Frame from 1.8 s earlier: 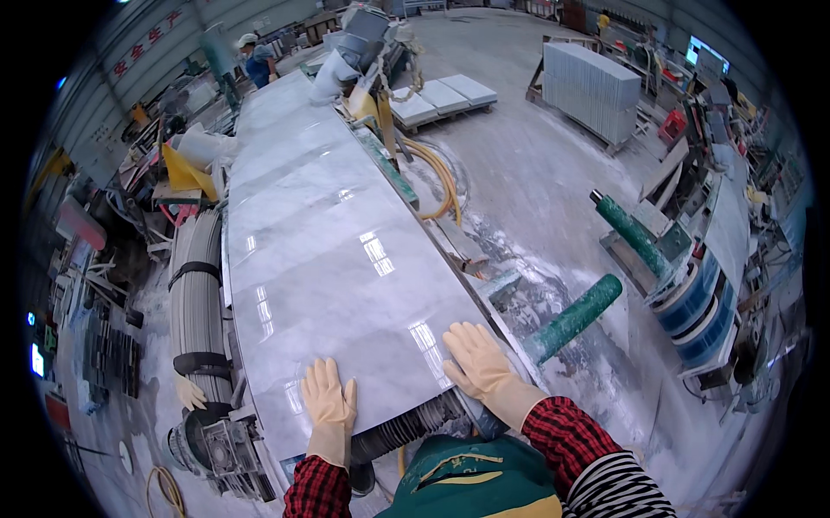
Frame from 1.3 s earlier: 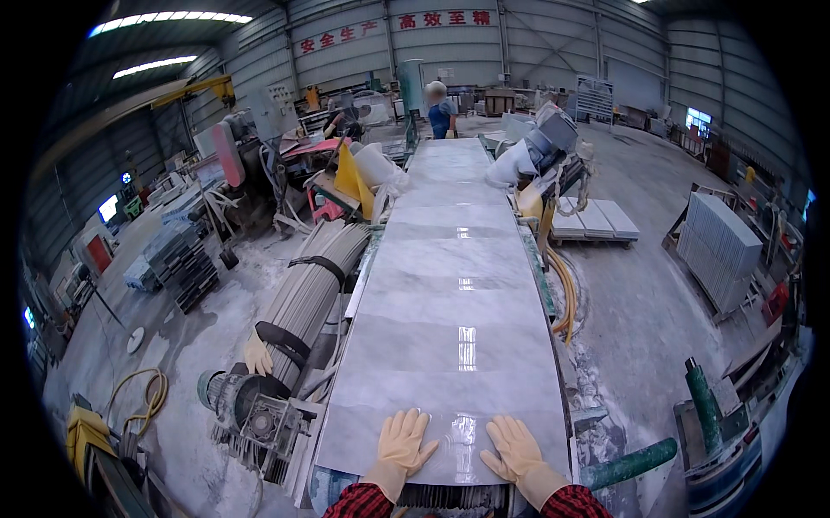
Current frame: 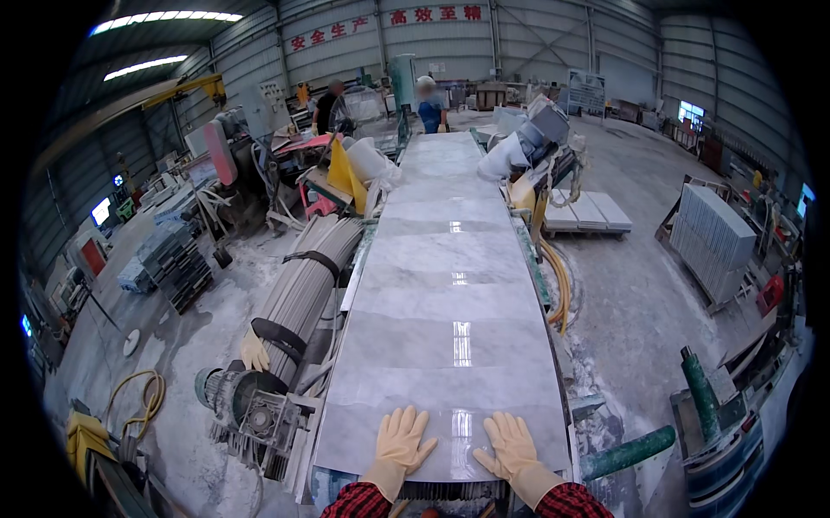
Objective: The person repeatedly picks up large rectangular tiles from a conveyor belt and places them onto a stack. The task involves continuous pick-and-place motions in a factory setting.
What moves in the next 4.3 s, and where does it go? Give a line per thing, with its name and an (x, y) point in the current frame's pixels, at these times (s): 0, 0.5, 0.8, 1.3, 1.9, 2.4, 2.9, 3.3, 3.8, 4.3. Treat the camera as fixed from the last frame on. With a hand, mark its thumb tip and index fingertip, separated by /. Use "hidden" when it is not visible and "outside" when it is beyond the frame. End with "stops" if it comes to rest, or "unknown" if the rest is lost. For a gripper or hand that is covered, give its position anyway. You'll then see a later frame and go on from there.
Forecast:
polished grey-white marble tile: (444, 425) (444, 428) (445, 429) (444, 432) (443, 434) (443, 437) (444, 438) (444, 440) (442, 443) (448, 449)

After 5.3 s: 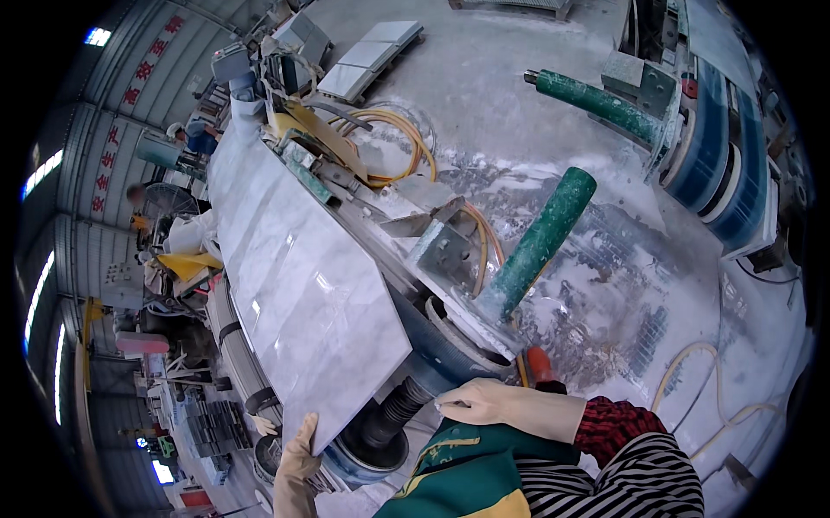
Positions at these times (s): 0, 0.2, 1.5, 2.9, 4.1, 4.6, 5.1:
polished grey-white marble tile: (344, 352) (344, 354) (342, 333) (389, 410) (430, 331) (670, 219) (710, 223)
left hand: (318, 452)/(314, 416) (318, 452)/(315, 418) (373, 486)/(374, 481) (365, 487)/(355, 471) (322, 401)/(323, 390) (581, 248)/(570, 260) (646, 222)/(628, 236)
right hand: (447, 409)/(438, 403) (425, 420)/(417, 413) (330, 382)/(346, 366) (464, 429)/(464, 433) (472, 408)/(480, 390) (717, 252)/(710, 243) (743, 251)/(741, 246)

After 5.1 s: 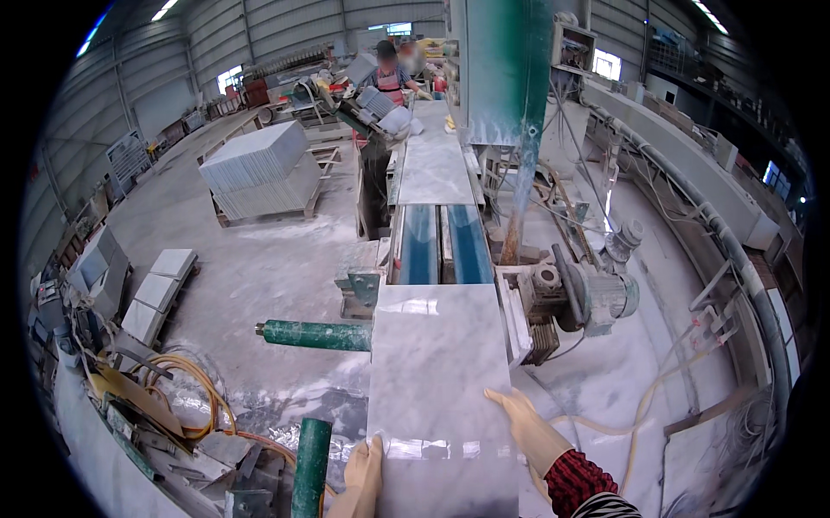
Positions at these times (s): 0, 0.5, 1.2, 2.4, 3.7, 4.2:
polished grey-white marble tile: (441, 401) (439, 340) (437, 272) (439, 264) (438, 280) (435, 254)
left hand: (378, 438)/(376, 448) (386, 372)/(385, 385) (391, 365)/(400, 375) (403, 346)/(417, 364) (346, 444)/(350, 452) (364, 513)/(373, 517)
right hand: (488, 398)/(491, 387) (500, 360)/(488, 341) (497, 353)/(494, 367) (489, 343)/(477, 364) (458, 351)/(462, 361) (437, 319)/(429, 298)

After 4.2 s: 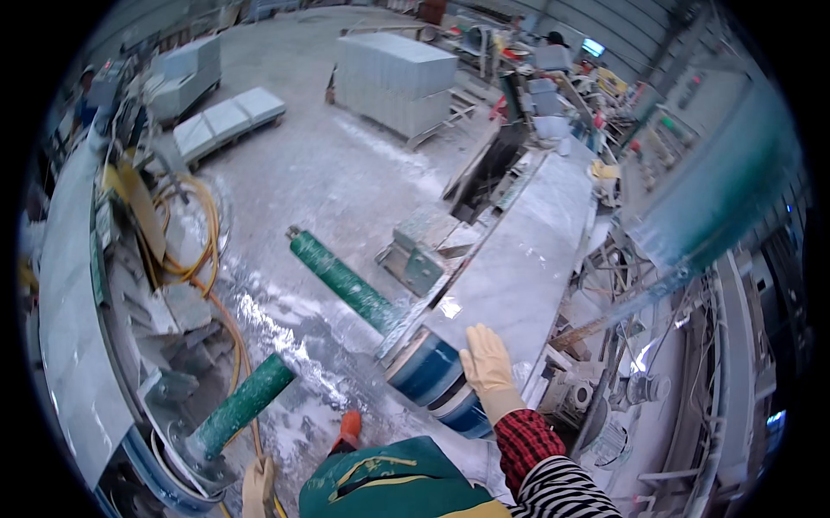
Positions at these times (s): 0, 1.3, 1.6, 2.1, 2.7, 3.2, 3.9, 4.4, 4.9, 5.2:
polished grey-white marble tile: (508, 295) hidden hidden hidden hidden (156, 454) hidden hidden hidden hidden
polished grey-white marble tile: (88, 408) (88, 408) (88, 408) (88, 408) (88, 408) (98, 426) (106, 431) stops
left hand: (268, 461)/(272, 468) outside outside outside (120, 516)/(110, 508) (95, 460)/(83, 447) (97, 463)/(85, 450) stops
right hand: (463, 352)/(471, 329) (289, 437)/(280, 420) (181, 474)/(169, 454) unknown

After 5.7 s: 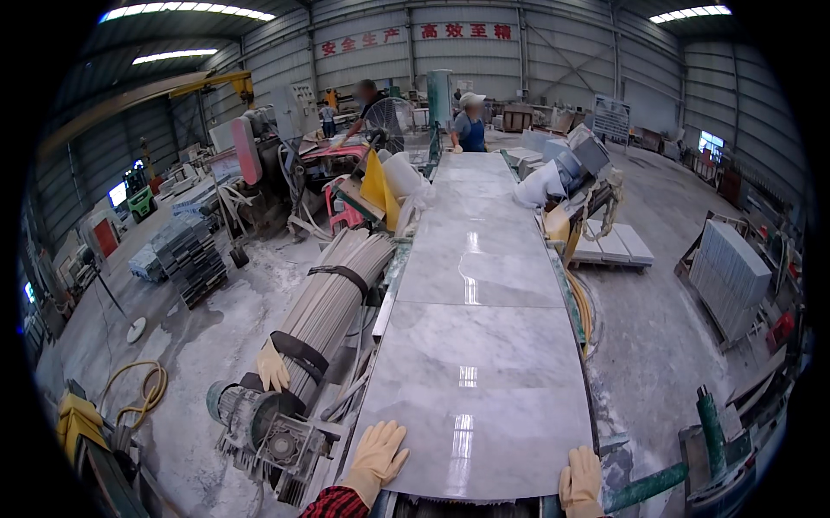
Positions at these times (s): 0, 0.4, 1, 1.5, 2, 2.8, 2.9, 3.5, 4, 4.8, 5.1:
polished grey-white marble tile: (476, 442) (474, 445) (472, 449) (472, 453) (471, 459) (438, 457) (436, 458) (436, 459) (431, 464) (422, 472) (415, 478)
left hand: (408, 452)/(403, 429) (407, 453)/(402, 431) (406, 455)/(402, 434) (406, 457)/(402, 435) (410, 457)/(405, 435) (410, 460)/(405, 439) (410, 460)/(405, 439) (410, 462)/(405, 442) (410, 465)/(405, 444) stops

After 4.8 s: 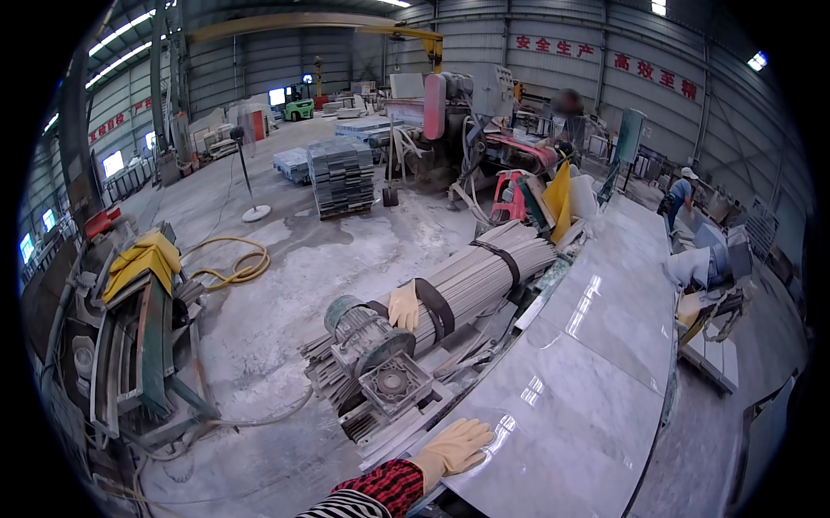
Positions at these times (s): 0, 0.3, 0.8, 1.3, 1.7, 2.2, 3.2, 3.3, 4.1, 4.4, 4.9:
polished grey-white marble tile: (545, 457) (543, 460) (543, 462) (540, 462) (533, 487) (536, 484) (574, 477) (573, 478) (518, 483) (540, 463) (551, 454)
left hand: (483, 456)/(492, 435) (481, 456)/(490, 437) (481, 457)/(490, 440) (479, 457)/(487, 441) (477, 465)/(485, 442) (455, 503)/(493, 492) (494, 461)/(511, 448) (494, 461)/(510, 447) (425, 513)/(444, 500) (377, 510)/(386, 501) (378, 503)/(385, 493)
right hand: outside outside outside outside outside outside (523, 513)/(535, 499) (524, 514)/(536, 500) outside (580, 514)/(565, 516) (594, 507)/(583, 507)

